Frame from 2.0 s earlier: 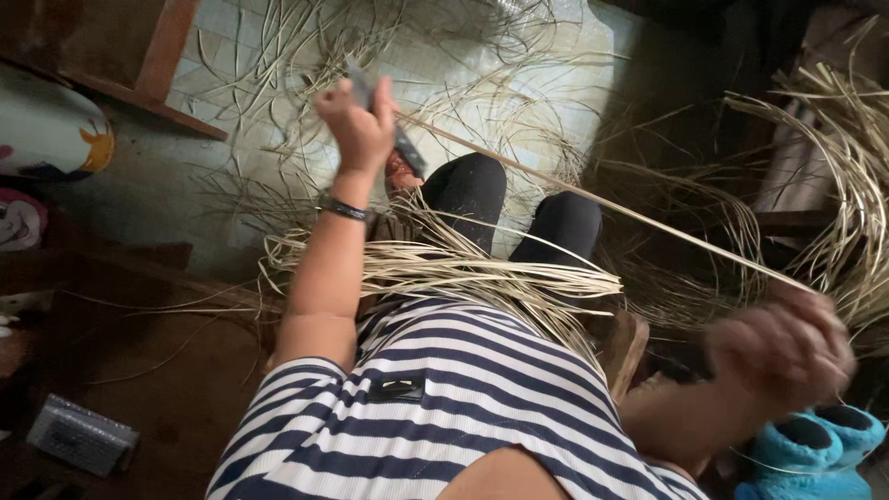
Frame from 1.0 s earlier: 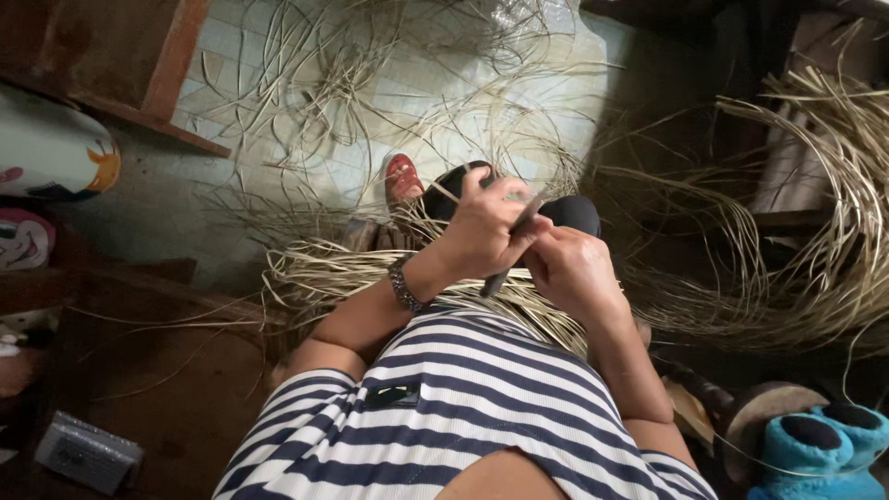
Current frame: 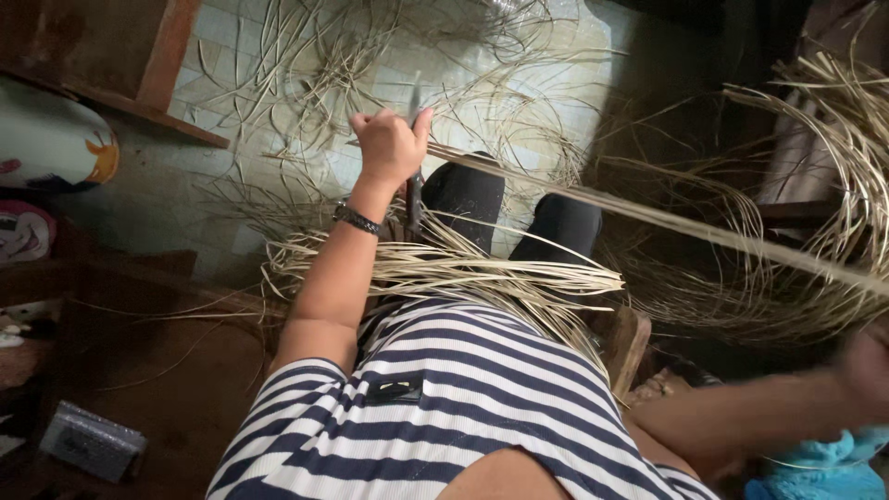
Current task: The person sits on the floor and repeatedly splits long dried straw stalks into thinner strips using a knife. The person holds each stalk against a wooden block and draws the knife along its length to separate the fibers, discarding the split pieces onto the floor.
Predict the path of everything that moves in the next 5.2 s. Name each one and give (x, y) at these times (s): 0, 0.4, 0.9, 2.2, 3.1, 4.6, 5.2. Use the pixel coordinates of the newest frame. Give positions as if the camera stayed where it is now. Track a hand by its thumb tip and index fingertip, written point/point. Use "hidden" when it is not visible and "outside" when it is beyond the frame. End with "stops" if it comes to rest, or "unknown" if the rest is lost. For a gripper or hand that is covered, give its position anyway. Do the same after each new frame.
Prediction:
black-handled knife: (414, 160) (451, 185) (508, 223) hidden hidden (416, 149) hidden
few long straw strips: (646, 212) (540, 216) (531, 217) (561, 192) (547, 224) (542, 205) (530, 190)
left hand: (437, 115)/(411, 135) (549, 184)/(520, 200) (546, 191)/(517, 207) (424, 135)/(439, 137) (555, 214)/(542, 212) (441, 98)/(416, 117) (440, 163)/(456, 152)
right hand: (873, 301)/(857, 263) (518, 221)/(524, 220) (524, 232)/(532, 242) (581, 201)/(571, 218) (559, 233)/(552, 248) (646, 288)/(640, 297) (556, 212)/(546, 219)

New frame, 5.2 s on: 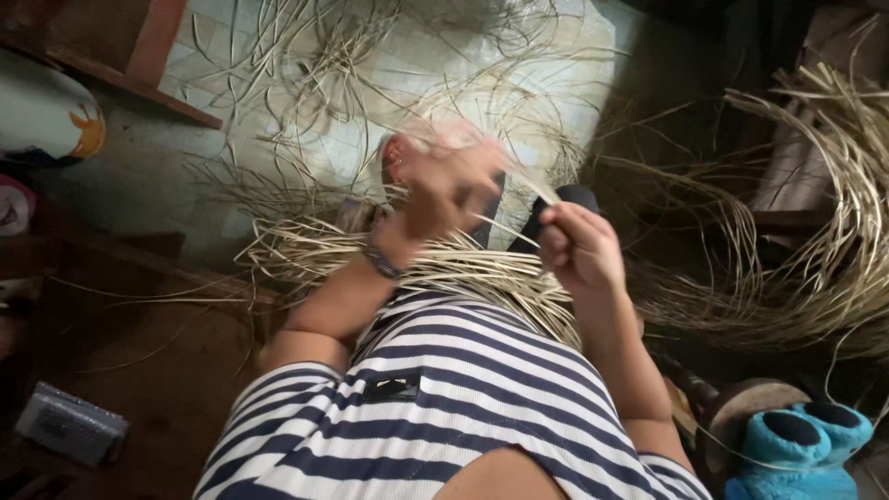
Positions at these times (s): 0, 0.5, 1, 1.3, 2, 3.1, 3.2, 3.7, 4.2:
black-handled knife: hidden hidden (400, 113) (318, 105) (531, 223) hidden hidden hidden (334, 105)
few long straw strips: (535, 185) (541, 216) (568, 188) (707, 222) (560, 227) (544, 217) (544, 213) (531, 222) (490, 193)
left hand: (446, 153)/(463, 142) (544, 194)/(522, 198) (402, 66)/(388, 75) (313, 46)/(306, 81) (571, 194)/(531, 211) (562, 202)/(535, 207) (563, 196)/(534, 205) (550, 182)/(516, 196) (344, 49)/(327, 86)
right hand: (560, 208)/(549, 215) (549, 230)/(546, 240) (720, 292)/(739, 312) (735, 301)/(720, 293) (573, 248)/(568, 248) (534, 232)/(534, 244) (531, 236)/(534, 241) (537, 235)/(529, 246) (628, 296)/(632, 327)

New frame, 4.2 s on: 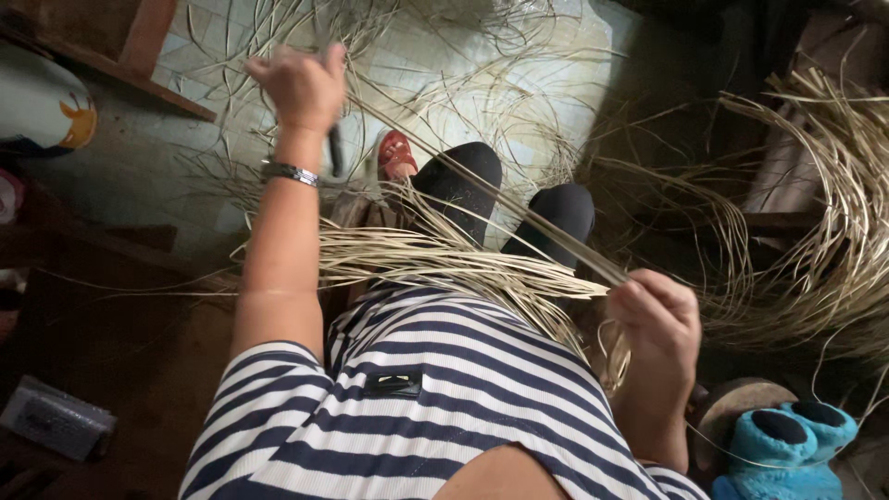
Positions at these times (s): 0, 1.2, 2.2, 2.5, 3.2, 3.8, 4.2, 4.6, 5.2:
black-handled knife: (331, 97) hidden (396, 107) (279, 125) (546, 220) (394, 122) (401, 126) (408, 131) (420, 138)
few long straw strips: (486, 187) (541, 223) (539, 185) (670, 197) (565, 219) (544, 201) (647, 178) (534, 221) (554, 200)
left hand: (341, 40)/(324, 78) (556, 229)/(551, 223) (396, 63)/(387, 76) (243, 62)/(258, 97) (583, 206)/(545, 216) (399, 65)/(388, 100) (379, 104)/(384, 126) (543, 242)/(544, 219) (433, 111)/(431, 127)
right hand: (622, 290)/(625, 321) (548, 228)/(546, 242) (658, 281)/(666, 292) (831, 387)/(852, 341) (563, 242)/(567, 252) (654, 286)/(687, 295) (668, 224)/(664, 232) (538, 229)/(535, 243) (654, 269)/(652, 283)

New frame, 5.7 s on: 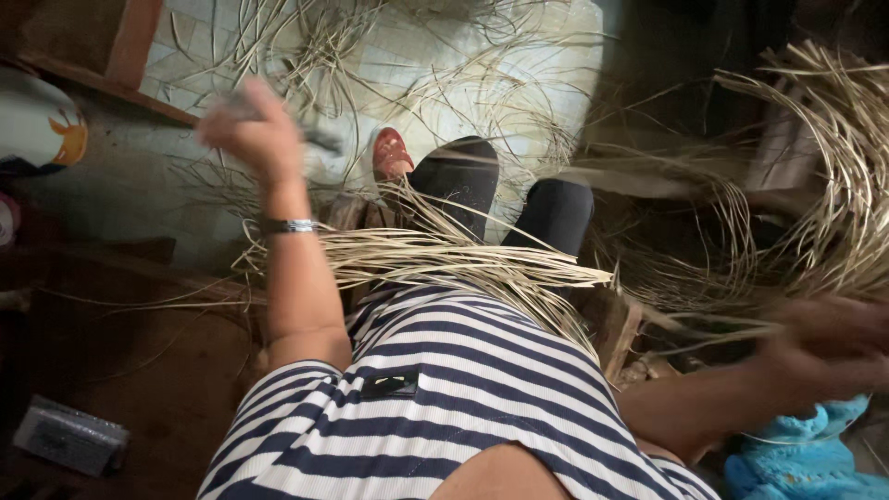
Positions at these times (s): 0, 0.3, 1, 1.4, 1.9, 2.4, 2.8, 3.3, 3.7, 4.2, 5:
black-handled knife: (275, 121) (313, 129) (407, 150) (153, 121) (481, 228) (486, 214) (490, 204) (495, 191) (484, 208) (470, 228) (554, 208)
few long straw strips: (667, 187) (685, 152) (522, 194) (602, 188) (509, 204) (471, 105) (500, 178) (454, 175) (479, 165) (563, 166) (563, 200)
left hand: (251, 80)/(257, 93) (371, 131)/(369, 146) (427, 107)/(392, 98) (137, 79)/(144, 114) (514, 228)/(508, 209) (174, 91)/(101, 69) (461, 182)/(441, 189) (500, 199)/(490, 162) (467, 165)/(438, 173) (470, 159)/(492, 213) (585, 190)/(549, 202)
right hand: (868, 349)/(815, 350) (675, 221)/(698, 248) (602, 251)/(599, 242) (769, 224)/(750, 228) (523, 224)/(516, 221) (628, 182)/(627, 169) (543, 175)/(539, 175) (520, 183)/(521, 182) (573, 200)/(559, 205) (577, 198)/(566, 190) (558, 219)/(564, 233)

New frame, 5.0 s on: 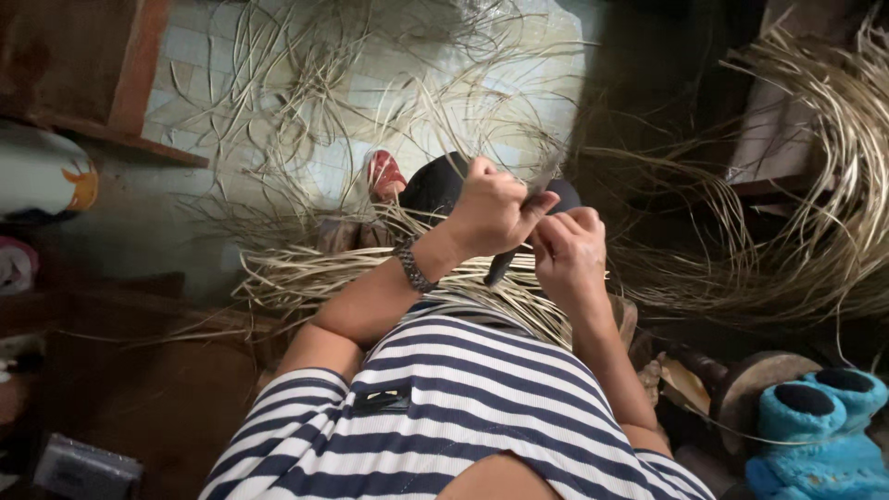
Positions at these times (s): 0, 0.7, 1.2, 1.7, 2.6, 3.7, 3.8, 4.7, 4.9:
black-handled knife: (525, 219) (501, 175) (398, 118) hidden hidden (167, 125) (136, 129) (331, 201) (96, 232)
few long straw strips: (535, 211) (552, 211) (616, 209) (576, 147) (576, 185) (532, 210) (525, 215) (446, 198) (404, 219)
left hand: (552, 200)/(522, 214) (526, 155)/(499, 172) (415, 88)/(397, 114) (439, 125)/(428, 151) (468, 121)/(457, 141) (153, 84)/(159, 116) (118, 97)/(128, 136) (250, 127)/(286, 169) outside/(13, 243)
right hand: (533, 229)/(540, 243) (600, 249)/(585, 258) (858, 384)/(858, 397) (769, 223)/(720, 199) (654, 175)/(653, 162) outside outside (540, 237)/(520, 222) (653, 263)/(652, 272)

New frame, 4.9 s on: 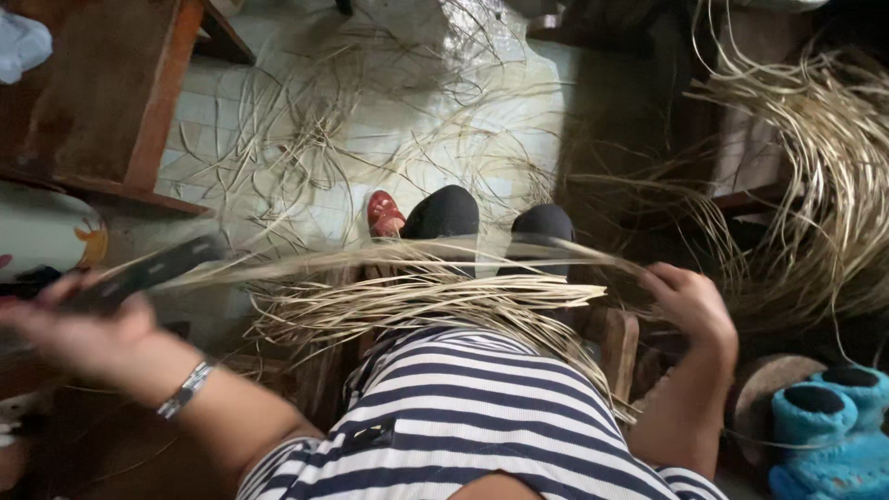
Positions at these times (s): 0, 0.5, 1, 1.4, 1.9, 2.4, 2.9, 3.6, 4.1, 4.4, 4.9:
black-handled knife: (111, 285) (123, 349) (112, 305) (261, 247) (378, 228) (477, 173) (491, 222) (407, 265) (426, 217) (455, 246) (490, 266)
few long straw strips: (403, 253) (424, 319) hidden hidden hidden hidden hidden hidden hidden hidden hidden
few long straw strips: hidden hidden (704, 222) (700, 209) (647, 178) (655, 184) (571, 156) (488, 197) (536, 201) (563, 220) (569, 229)
left hand: outside/(33, 300) (20, 340)/(66, 349) (63, 295)/(80, 268) (163, 220)/(219, 226) (382, 187)/(406, 215) (501, 166)/(478, 126) (521, 179)/(535, 180) (449, 200)/(454, 195) (446, 209)/(441, 167) (483, 243)/(484, 242) (511, 266)/(511, 270)
right hand: (642, 278)/(642, 288) (671, 347)/(672, 339) (711, 262)/(721, 257) (694, 231)/(732, 230) (679, 209)/(681, 202) (736, 241)/(734, 232) (616, 254)/(611, 232) (498, 234)/(508, 211) (553, 233)/(551, 222) (608, 233)/(607, 225) (566, 256)/(542, 212)

